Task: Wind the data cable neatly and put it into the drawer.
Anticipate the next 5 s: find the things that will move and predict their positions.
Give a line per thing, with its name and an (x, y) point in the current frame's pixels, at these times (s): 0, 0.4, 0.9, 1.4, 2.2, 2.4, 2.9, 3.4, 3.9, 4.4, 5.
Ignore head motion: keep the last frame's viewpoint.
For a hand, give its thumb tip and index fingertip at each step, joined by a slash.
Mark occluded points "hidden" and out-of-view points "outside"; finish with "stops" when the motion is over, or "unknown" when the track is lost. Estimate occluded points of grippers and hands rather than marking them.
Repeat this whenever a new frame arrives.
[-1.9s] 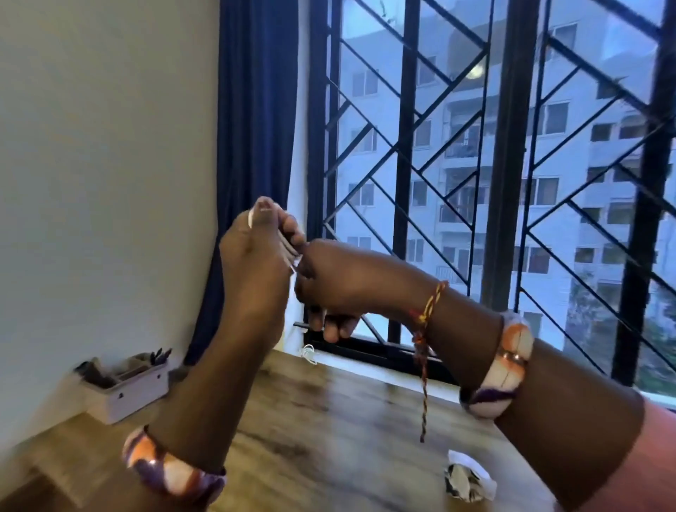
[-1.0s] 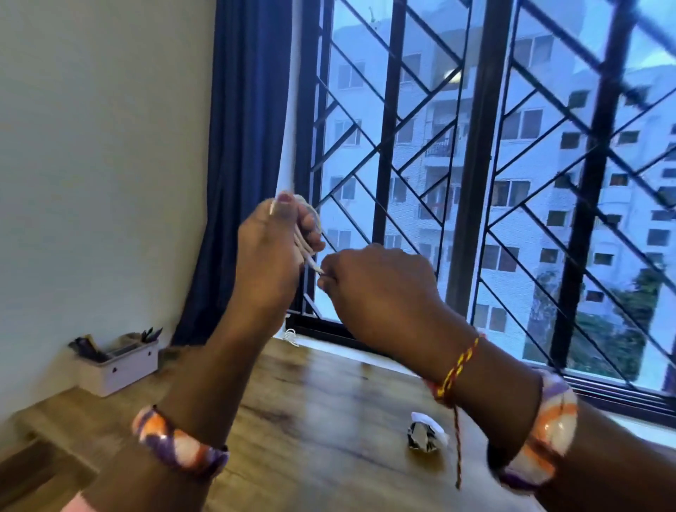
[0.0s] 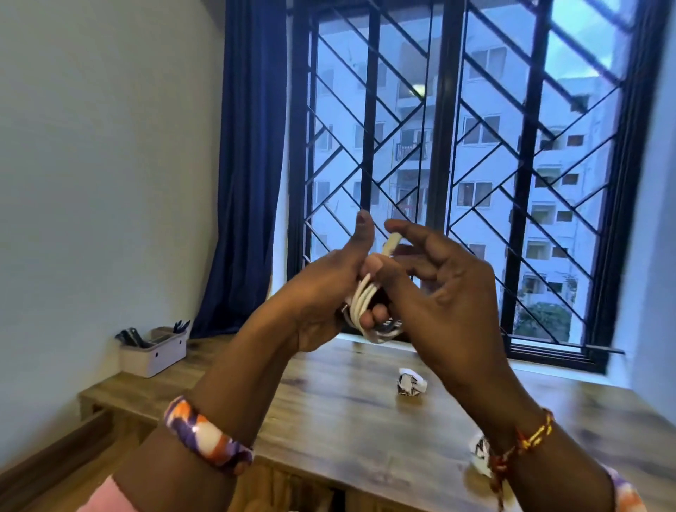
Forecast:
white data cable: (372, 299) (325, 247) (297, 252) (383, 249) (501, 250) (521, 251) (512, 242) (490, 246) (498, 255) (485, 263) (437, 292)
left hand: (373, 211)/(407, 289) (312, 198)/(325, 243) (293, 243)/(302, 237) (373, 234)/(375, 241) (510, 251)/(509, 251) (507, 257)/(513, 247) (497, 239)/(511, 247) (497, 243)/(494, 256) (500, 246)/(483, 247) (479, 255)/(483, 230) (433, 275)/(425, 288)
right hand: (365, 254)/(376, 219) (312, 208)/(322, 184) (281, 218)/(289, 202) (379, 213)/(384, 217) (505, 248)/(502, 231) (518, 249)/(523, 233) (518, 237)/(510, 219) (490, 242)/(485, 234) (514, 222)/(509, 234) (488, 223)/(477, 241) (437, 292)/(437, 300)

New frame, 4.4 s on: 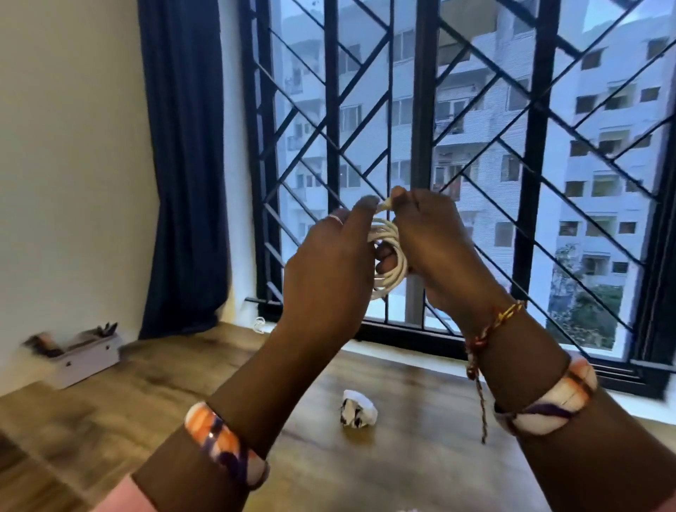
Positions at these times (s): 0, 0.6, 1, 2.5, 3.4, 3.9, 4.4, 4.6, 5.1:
white data cable: (387, 253) (270, 313) (324, 271) (189, 236) (129, 280) (251, 290) (376, 286) (421, 289) (452, 316)
left hand: (365, 240)/(376, 193) (266, 281)/(261, 302) (335, 249)/(346, 259) (196, 204)/(208, 234) (109, 267)/(100, 269) (252, 277)/(238, 280) (384, 265)/(375, 269) (419, 268)/(411, 285) (447, 286)/(463, 298)
right hand: (393, 182)/(377, 215) (268, 311)/(266, 327) (341, 273)/(330, 274) (186, 200)/(181, 206) (99, 257)/(101, 251) (253, 274)/(264, 286) (380, 265)/(375, 276) (421, 275)/(431, 289) (450, 311)/(454, 292)

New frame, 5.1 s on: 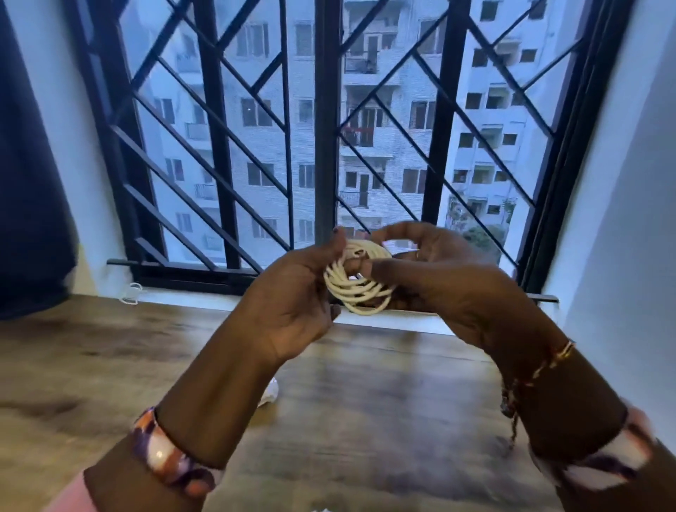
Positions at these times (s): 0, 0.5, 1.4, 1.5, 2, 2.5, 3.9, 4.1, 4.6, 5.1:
white data cable: (358, 278) (205, 348) outside outside outside outside outside stops
left hand: (352, 236)/(373, 249) (189, 292)/(222, 332) outside outside outside outside outside outside (125, 376)/(127, 366) (138, 313)/(133, 304)
right hand: (356, 271)/(362, 244) (177, 281)/(170, 283) outside outside outside outside outside outside (153, 372)/(163, 362) (136, 355)/(151, 340)

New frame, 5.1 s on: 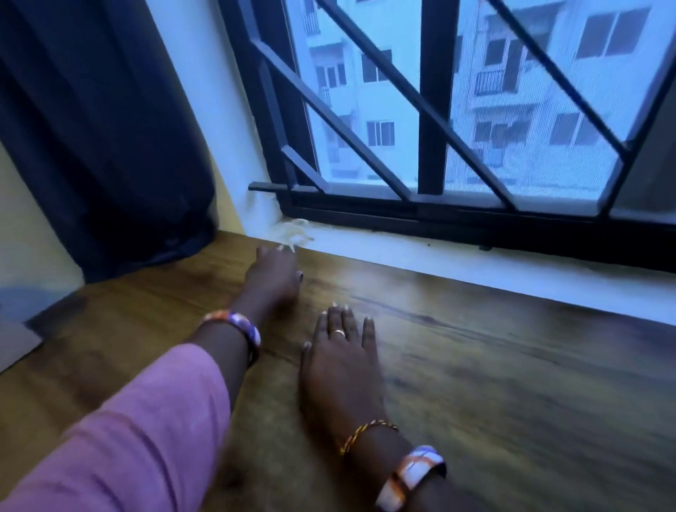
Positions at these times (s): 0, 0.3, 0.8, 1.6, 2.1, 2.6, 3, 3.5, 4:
white data cable: (295, 233) (292, 344) outside hidden hidden hidden hidden hidden hidden
left hand: (298, 268)/(289, 252) (267, 423)/(290, 397) outside unknown
right hand: (310, 351)/(325, 320) (326, 360)/(308, 310) outside unknown

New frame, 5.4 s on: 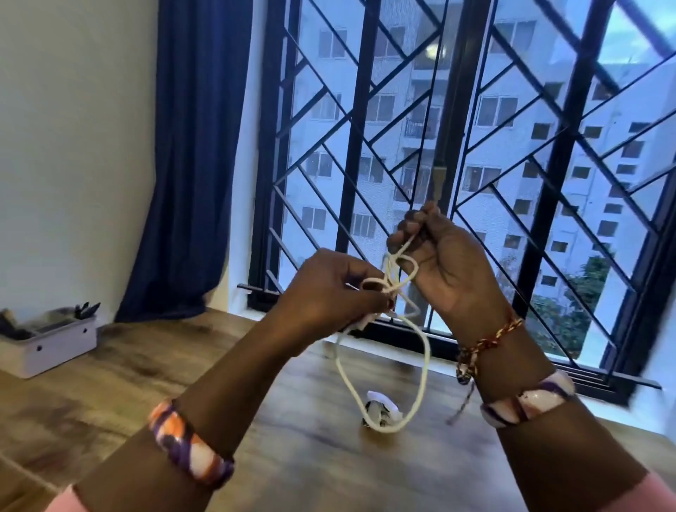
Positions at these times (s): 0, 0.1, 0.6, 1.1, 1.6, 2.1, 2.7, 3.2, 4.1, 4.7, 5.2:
white data cable: (393, 290) (379, 266) (369, 262) (480, 281) (471, 256) (437, 243) (418, 232) (376, 216) (319, 223) (451, 236) (527, 241)
left hand: (387, 297)/(393, 298) (377, 273)/(378, 280) (334, 266)/(353, 255) (463, 257)/(502, 248) (368, 248)/(401, 245) (381, 249)/(377, 251) (394, 239)/(398, 238) (361, 205)/(362, 224) (256, 192)/(266, 188) (438, 160)/(422, 176) (540, 272)/(522, 294)
right hand: (421, 204)/(423, 208) (441, 213)/(442, 217) (533, 272)/(516, 298) (479, 265)/(462, 264) (587, 230)/(596, 239) (547, 218)/(555, 221) (466, 239)/(484, 255) (399, 223)/(389, 233) (475, 225)/(471, 221) (493, 175)/(453, 212) (505, 205)/(536, 194)

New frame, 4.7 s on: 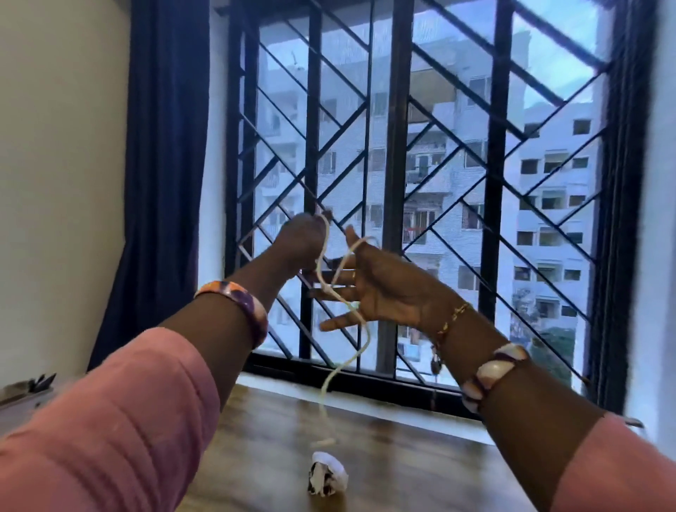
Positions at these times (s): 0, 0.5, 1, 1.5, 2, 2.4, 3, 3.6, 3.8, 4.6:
white data cable: (334, 287) (394, 286) (419, 258) (463, 288) (515, 296) (514, 288) (359, 305) (217, 187) (148, 201) outside
left hand: (321, 219)/(318, 233) (395, 317)/(393, 339) (363, 237)/(375, 238) (420, 263)/(421, 262) (480, 256)/(479, 272) (499, 206)/(499, 227) (255, 218)/(267, 233) (114, 131)/(89, 134) outside outside
right hand: (339, 233)/(319, 266) (383, 254)/(397, 243) (446, 293)/(434, 299) (530, 310)/(507, 291) (557, 300)/(542, 292) (530, 265)/(553, 251) (402, 333)/(404, 347) (277, 224)/(307, 255) (222, 222)/(252, 248) (84, 243)/(135, 271)

